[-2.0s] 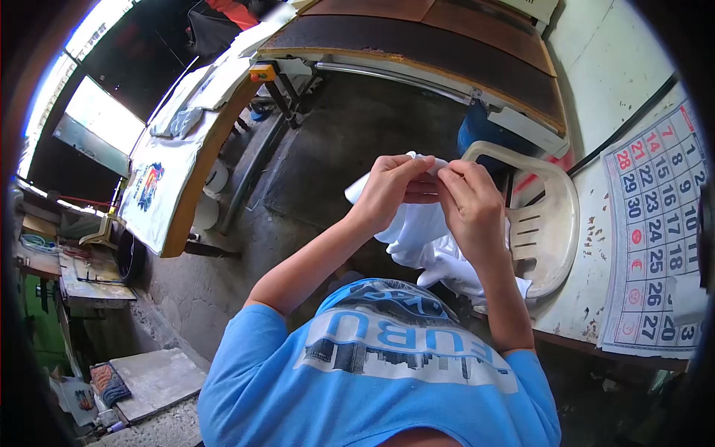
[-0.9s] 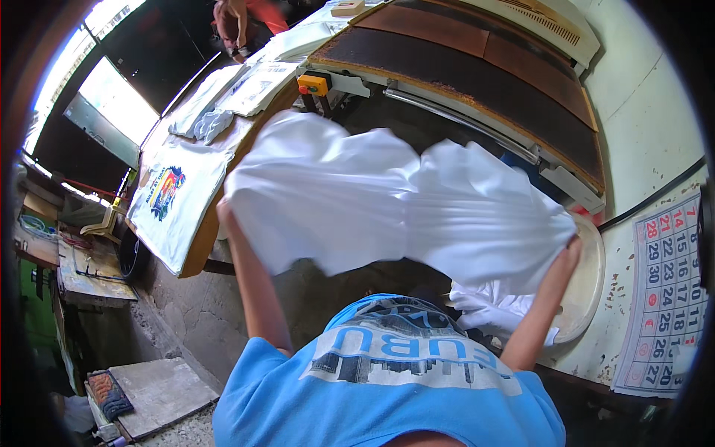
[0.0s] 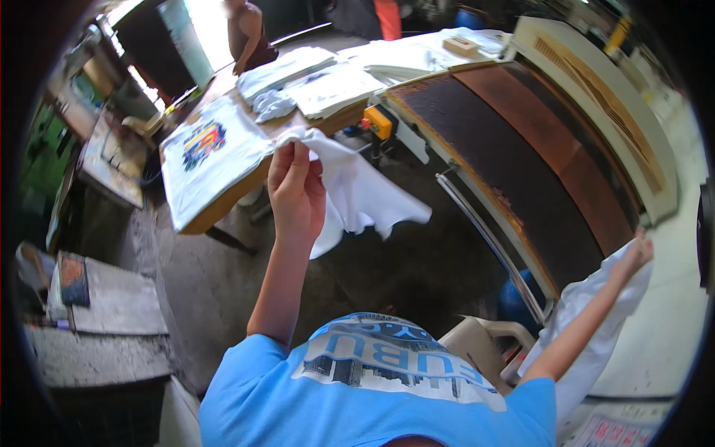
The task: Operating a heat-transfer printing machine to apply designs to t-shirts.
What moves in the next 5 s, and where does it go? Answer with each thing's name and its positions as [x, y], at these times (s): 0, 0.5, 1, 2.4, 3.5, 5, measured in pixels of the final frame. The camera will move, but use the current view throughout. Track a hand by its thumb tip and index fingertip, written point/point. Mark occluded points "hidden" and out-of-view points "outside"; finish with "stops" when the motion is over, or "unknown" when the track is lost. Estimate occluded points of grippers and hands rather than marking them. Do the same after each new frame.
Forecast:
white t-shirt panel: [355, 192] [336, 187] [415, 90] [471, 159] [477, 130] [555, 55]
white t-shirt panel: [587, 330] [586, 287] stops
left hand: [295, 147]/[302, 135] [272, 118]/[274, 93] [412, 0]/outside [417, 99]/[417, 93] [403, 49]/[420, 55] outside
right hand: [642, 228]/[646, 234] [393, 181]/[390, 179] [462, 133]/[453, 119] [494, 187]/[486, 197] [591, 188]/[589, 188] [638, 96]/[636, 95]

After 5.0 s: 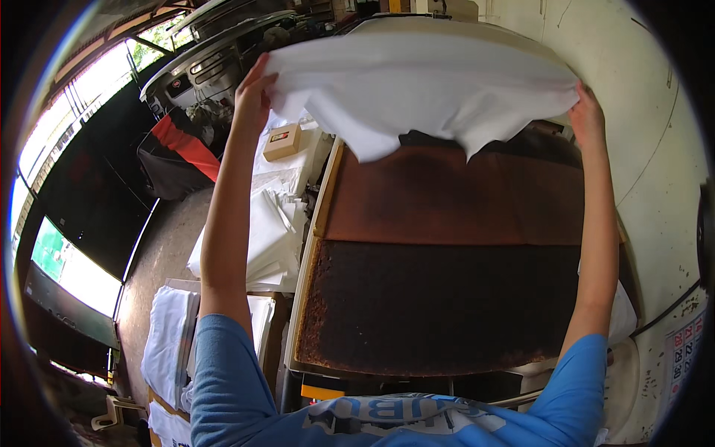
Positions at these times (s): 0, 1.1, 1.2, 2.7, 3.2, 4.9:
white t-shirt panel: [422, 89] [423, 216] [423, 218] [397, 221] stops
white t-shirt panel: [621, 313] [621, 313] [621, 313] [621, 313] [587, 299] [583, 287]
left hand: [274, 74]/[269, 55] [326, 281]/[328, 273] [326, 283]/[328, 275] [461, 433]/[467, 429] [593, 340]/[595, 333] [600, 374]/[606, 351]
right hand: [580, 81]/[573, 79] [530, 269]/[534, 277] [530, 270]/[534, 278] [541, 401]/[546, 396] [582, 425]/[584, 423] unknown

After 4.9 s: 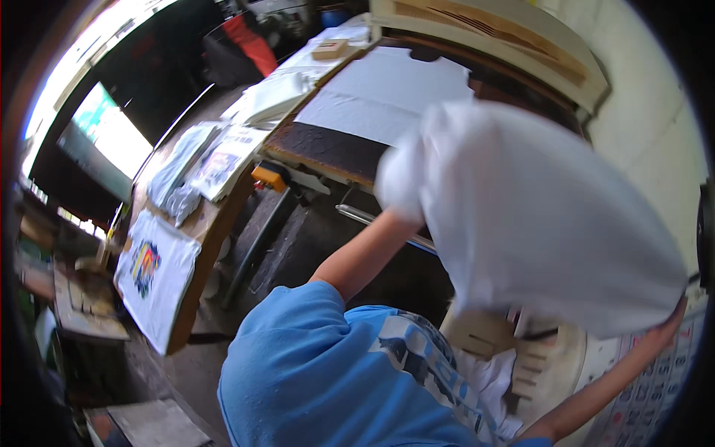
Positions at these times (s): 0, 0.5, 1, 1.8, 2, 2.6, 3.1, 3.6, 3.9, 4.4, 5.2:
white t-shirt panel: [536, 218] [539, 191] [551, 155] [534, 163] [559, 86] [529, 149] [528, 159] [526, 164] [521, 165] [525, 147] [525, 147]
left hand: [478, 197]/[496, 187] [431, 57]/[453, 68] outside [494, 35]/[493, 32] [503, 6]/outside [481, 116]/[480, 110] [470, 156]/[471, 150] [464, 166]/[466, 164] [442, 169]/[441, 164] [270, 265]/[270, 256] [233, 194]/[234, 189]
right hand: [681, 294]/[675, 280] [688, 234]/[680, 222] unknown

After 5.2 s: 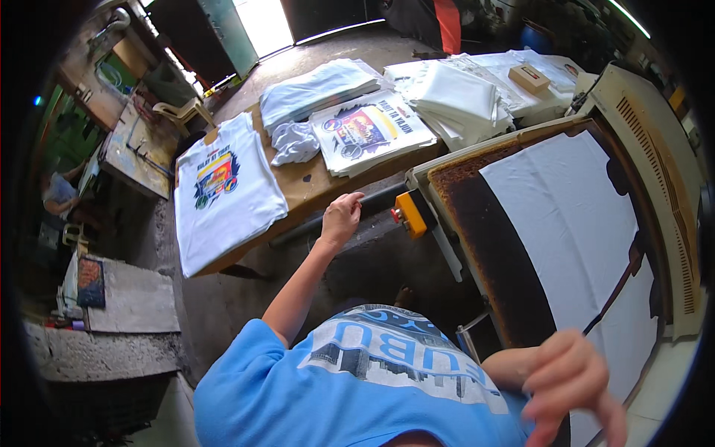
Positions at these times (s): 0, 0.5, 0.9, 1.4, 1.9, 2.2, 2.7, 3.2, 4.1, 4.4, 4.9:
printed transfer paper sheet: [369, 132] [361, 129] [366, 131] [363, 130] [364, 127] [394, 68] [443, 103] [564, 217] [592, 205] [585, 209] [584, 205]
left hand: [358, 205]/[362, 197] [347, 170]/[347, 161] [356, 169]/[359, 161] [356, 170]/[358, 167] [361, 140]/[362, 138] [378, 79]/[380, 77] [432, 30]/[435, 27] [524, 187]/[529, 184] [552, 178]/[556, 179] [543, 183]/[547, 184] [541, 182]/[544, 180]
right hand: outside/[582, 430] [408, 199]/[467, 163] [368, 117]/[378, 102] [398, 124]/[395, 116] [409, 144]/[406, 144] [394, 164]/[375, 178] [476, 147]/[461, 140] [578, 254]/[587, 255] [595, 259]/[597, 259] [591, 267]/[594, 269] [590, 266]/[592, 265]

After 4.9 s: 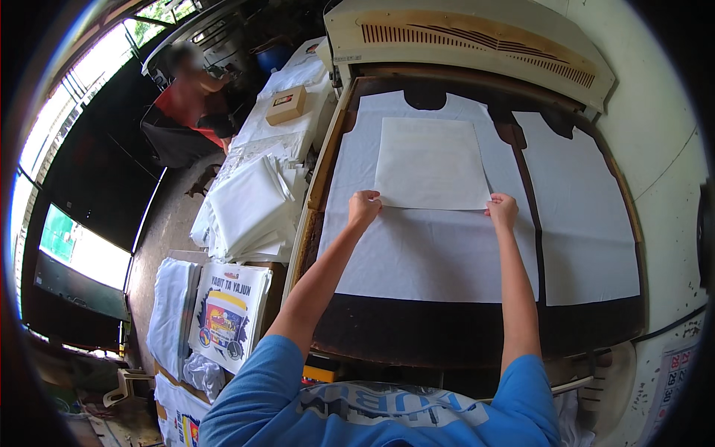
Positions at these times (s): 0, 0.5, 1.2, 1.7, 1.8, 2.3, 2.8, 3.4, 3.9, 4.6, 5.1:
printed transfer paper sheet: [228, 315] [228, 315] [237, 308] [243, 309] [243, 308] [232, 331] [550, 445] [622, 339] [634, 155] [589, 196] [590, 193]
left hand: [376, 203]/[377, 194] [381, 215]/[379, 208] [258, 317]/[246, 308] [256, 349]/[257, 348] [254, 348]/[255, 349] [204, 342]/[207, 341] outside [604, 287]/[598, 270] [589, 191]/[584, 193] [554, 218]/[549, 211] [553, 212]/[554, 210]
right hand: [490, 202]/[492, 196] [496, 212]/[492, 207] [525, 299]/[526, 288] [459, 369]/[457, 358] [453, 378]/[451, 367] [403, 421]/[402, 410] outside/[559, 432] [674, 311]/[674, 293] [650, 217]/[649, 216] [612, 229]/[609, 225] [610, 225]/[608, 220]

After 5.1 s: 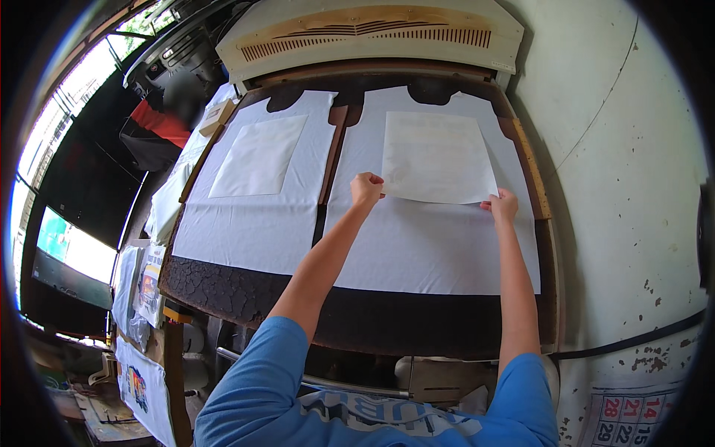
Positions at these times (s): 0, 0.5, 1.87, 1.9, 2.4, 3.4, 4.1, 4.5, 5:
dark sliding heat press tray with metal handle: [349, 208] [349, 208] [349, 208] [349, 208] [349, 208] [350, 195] [354, 153] [357, 134] [366, 113]
left hand: [378, 185]/[381, 183] [374, 185]/[376, 184] [386, 221]/[385, 207] [384, 229]/[383, 213] [281, 347]/[281, 340] [266, 318]/[265, 319] [278, 252]/[277, 257] [288, 209]/[287, 214] [307, 163]/[306, 170]
right hand: [492, 197]/[491, 190] [495, 196]/[499, 191] [497, 219]/[495, 203] [496, 223]/[494, 207] [417, 360]/[415, 354] [399, 343]/[399, 354] [405, 265]/[406, 276] [405, 215]/[408, 226] [376, 166]/[380, 167]

